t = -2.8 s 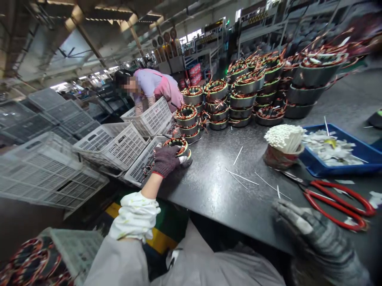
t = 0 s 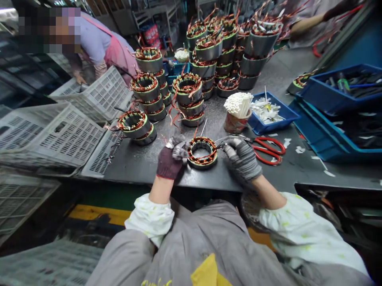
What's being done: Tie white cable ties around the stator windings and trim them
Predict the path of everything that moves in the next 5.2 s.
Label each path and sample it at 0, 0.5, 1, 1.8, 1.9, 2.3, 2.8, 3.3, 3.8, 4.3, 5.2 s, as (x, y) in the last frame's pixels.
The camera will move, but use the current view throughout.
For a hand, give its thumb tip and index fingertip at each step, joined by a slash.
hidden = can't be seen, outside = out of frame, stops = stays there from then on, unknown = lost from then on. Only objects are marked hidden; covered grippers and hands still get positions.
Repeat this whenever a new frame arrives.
white cable tie: hidden hidden hidden hidden (226, 157) (224, 161) (221, 168) (215, 170) (213, 169) (206, 151) (208, 160)
left hand: (175, 136)/(186, 141) (205, 178)/(211, 169) (204, 167)/(196, 155) (203, 164)/(204, 158) (203, 163)/(205, 157) (202, 161)/(206, 154) (202, 163)/(205, 155) (203, 159)/(204, 153) (203, 157)/(203, 154) (203, 155)/(199, 147) (206, 162)/(209, 155)

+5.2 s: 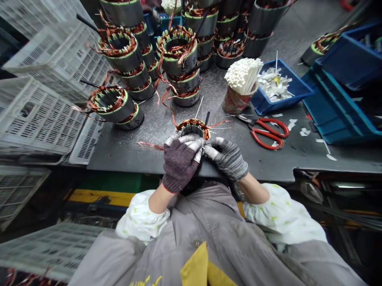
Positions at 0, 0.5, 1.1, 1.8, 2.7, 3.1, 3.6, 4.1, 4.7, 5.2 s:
copper-wound stator: (193, 135) (193, 135) (193, 135) (198, 141) (202, 146) (200, 146) (190, 138) stops
white cable tie: (202, 149) (205, 151) (203, 143) (213, 156) (233, 135) (230, 125) (197, 109) (197, 107) (210, 108) (215, 108)
white cable tie: hidden hidden hidden hidden hidden hidden hidden hidden (233, 109) (209, 162)
left hand: (200, 151)/(204, 143) (201, 154)/(205, 144) (202, 150)/(202, 143) (201, 156)/(200, 151) (199, 165)/(205, 165) (197, 163)/(208, 158) (194, 155)/(202, 146) (193, 152)/(200, 145) (192, 151)/(201, 141) (194, 152)/(196, 146)
right hand: (205, 149)/(204, 150) (202, 151)/(201, 150) (205, 145)/(206, 148) (219, 156)/(214, 157) (217, 153)/(210, 157) (221, 150)/(210, 141) (246, 75)/(243, 80) (258, 69)/(250, 81) (247, 133)/(243, 130) (227, 187)/(219, 189)

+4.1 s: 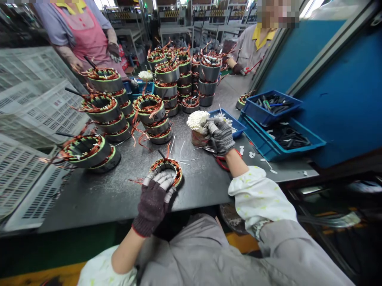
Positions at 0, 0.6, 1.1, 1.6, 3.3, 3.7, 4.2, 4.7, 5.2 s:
white cable tie: (168, 149) (180, 148) (183, 148) (182, 149) (184, 149) (185, 148) (180, 149) (170, 148) (165, 145)
white cable tie: hidden (193, 150) (184, 196) (178, 187) (186, 177) (187, 185) (189, 172) (188, 164) (186, 154)
left hand: (170, 188)/(174, 181) (169, 187)/(175, 177) (171, 188)/(172, 181) (173, 184)/(174, 179) (176, 185)/(177, 179) (177, 183)/(174, 181) (158, 189)/(164, 184) (157, 196)/(168, 189) (168, 193)/(174, 184)
right hand: (206, 121)/(204, 127) (205, 166)/(204, 164) (203, 218)/(196, 222) (181, 183)/(183, 184) (193, 169)/(192, 176) (171, 178)/(170, 173) (170, 183)/(169, 185) (180, 182)/(173, 175) (203, 123)/(204, 125)

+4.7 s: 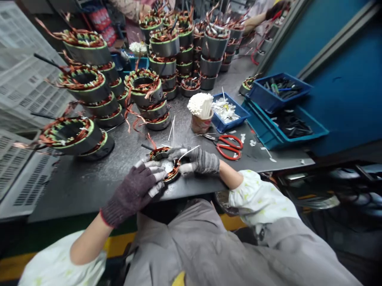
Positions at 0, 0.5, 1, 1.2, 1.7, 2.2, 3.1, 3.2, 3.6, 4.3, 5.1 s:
copper-wound stator: (164, 165) (165, 163) (165, 160) (164, 160) (164, 159) (164, 159) (165, 159) (166, 160) (166, 161) (174, 166) (170, 164)
red-handled scissors: (225, 145) (225, 145) (225, 145) (225, 145) (225, 145) (225, 145) (225, 145) (225, 145) (225, 145) (224, 146) (205, 173)
white cable tie: (170, 133) (164, 130) (160, 127) (161, 129) (162, 129) (162, 128) (163, 129) (163, 129) (165, 128) (187, 137) (183, 137)
white cable tie: (189, 152) (188, 141) (185, 135) (186, 137) (186, 136) (185, 137) (186, 137) (186, 138) (187, 140) (203, 158) (219, 151)
white cable tie: hidden hidden hidden (188, 170) (170, 165) (177, 173) (187, 186) (175, 176) (175, 176) (177, 167) hidden
left hand: (157, 183)/(168, 177) (168, 181)/(175, 172) (170, 177)/(175, 167) (169, 177)/(172, 169) (170, 175)/(170, 166) (173, 177)/(175, 167) (171, 177)/(172, 169) (170, 177)/(173, 171) (171, 178)/(173, 172) (175, 180)/(176, 178) (171, 177)/(172, 176)
right hand: (181, 170)/(173, 163) (207, 106)/(208, 110) unknown

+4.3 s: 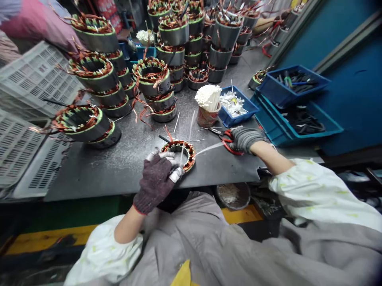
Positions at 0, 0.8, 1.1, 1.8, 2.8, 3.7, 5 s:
copper-wound stator: (178, 157) (174, 155) (174, 155) (174, 155) (132, 134) stops
copper-wound stator: (152, 77) (152, 77) (152, 77) (152, 77) (152, 77) (178, 156) (176, 156)
red-handled scissors: (228, 139) (208, 165) (205, 155) hidden (236, 141) stops
white cable tie: (208, 149) (224, 144) stops
left hand: (179, 169)/(179, 168) (176, 167)/(176, 165) (175, 168)/(175, 165) (153, 163)/(160, 157) (159, 89)/(156, 77) (165, 172)/(173, 156) (155, 167)/(159, 159)
right hand: (230, 145)/(234, 137) (200, 170)/(206, 157) (199, 160)/(207, 148) unknown

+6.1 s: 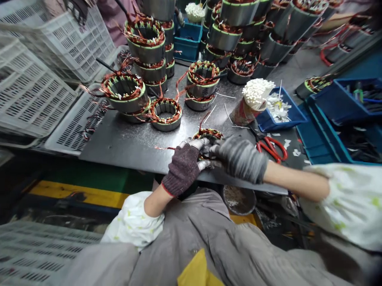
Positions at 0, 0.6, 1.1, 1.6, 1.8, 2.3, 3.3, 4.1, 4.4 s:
copper-wound stator: (208, 144) (204, 140) (208, 141) (209, 142) (209, 141) (210, 143) (209, 144) (216, 150) (218, 152)
white cable tie: hidden hidden (253, 126) (220, 158) (217, 146) (219, 158) (230, 162) (225, 159) hidden
left hand: (208, 160)/(207, 143) (206, 154)/(210, 148) (210, 158)/(214, 148) (210, 156)/(210, 146) (211, 152)/(208, 139) (214, 159)/(217, 151) (215, 162)/(217, 155) (219, 172)/(220, 165) (211, 169)/(213, 162)
right hand: (208, 161)/(209, 157) (258, 110)/(254, 112) (269, 153)/(263, 155) (232, 177)/(223, 180) (225, 164)/(219, 164) (222, 157)/(221, 158) (236, 158)/(231, 163) (236, 152)/(226, 151) (230, 167)/(224, 158)

